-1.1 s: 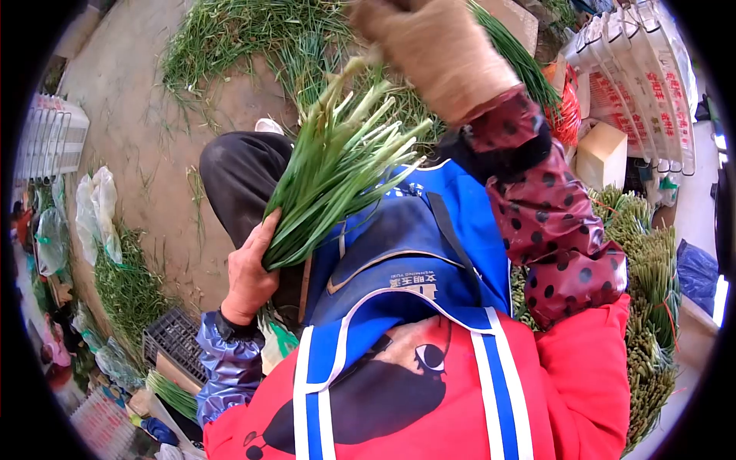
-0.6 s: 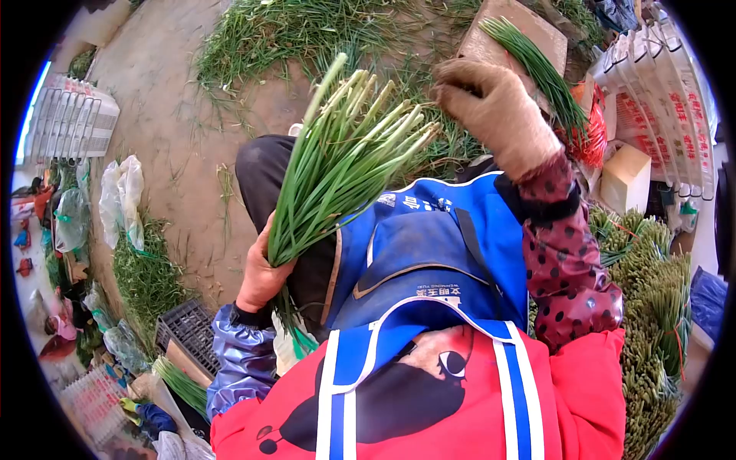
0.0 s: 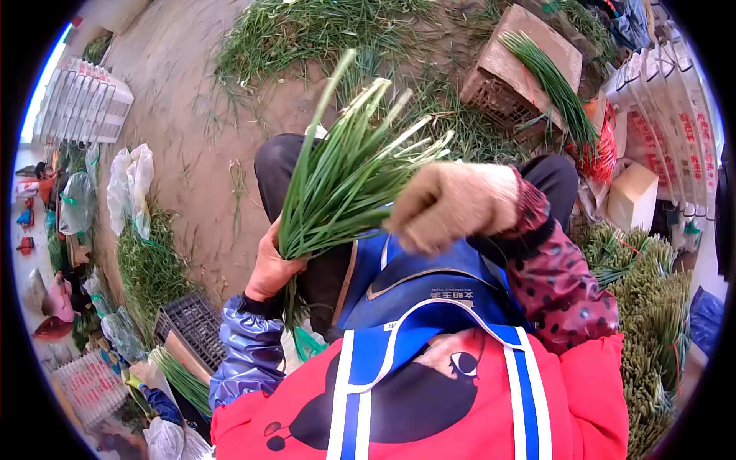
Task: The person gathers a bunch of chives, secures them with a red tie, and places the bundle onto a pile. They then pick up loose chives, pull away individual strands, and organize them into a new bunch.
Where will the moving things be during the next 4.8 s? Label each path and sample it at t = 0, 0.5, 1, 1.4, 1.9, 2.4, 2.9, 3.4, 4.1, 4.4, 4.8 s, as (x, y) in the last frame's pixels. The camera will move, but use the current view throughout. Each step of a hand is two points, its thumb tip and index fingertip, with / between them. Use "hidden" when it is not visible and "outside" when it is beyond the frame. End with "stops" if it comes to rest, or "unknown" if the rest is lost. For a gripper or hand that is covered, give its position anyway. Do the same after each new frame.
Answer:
bunch of green chives: (339, 184) (322, 180) (324, 172) (323, 174) (328, 181) (323, 180) (298, 181) (301, 178) (306, 181) (308, 175) (300, 179)
single chive strand with yellowed end: hidden hidden hidden hidden (352, 221) (441, 93) hidden hidden hidden hidden hidden
left hand: (309, 252)/(298, 206) (314, 246)/(308, 218) (314, 240)/(304, 199) (316, 243)/(305, 197) (318, 246)/(307, 188) (300, 245)/(302, 201) (267, 248)/(286, 232) (269, 243)/(294, 226) (268, 243)/(293, 227) (269, 240)/(295, 227) (268, 241)/(293, 233)
right hand: (405, 243)/(404, 241) (350, 154)/(357, 138) (362, 179)/(369, 172) (355, 187)/(361, 174) (379, 251)/(370, 242) (678, 129)/(677, 141) (465, 194)/(463, 184) (365, 123)/(367, 118) (446, 96)/(441, 102) (425, 102)/(432, 78) (418, 59)/(414, 61)

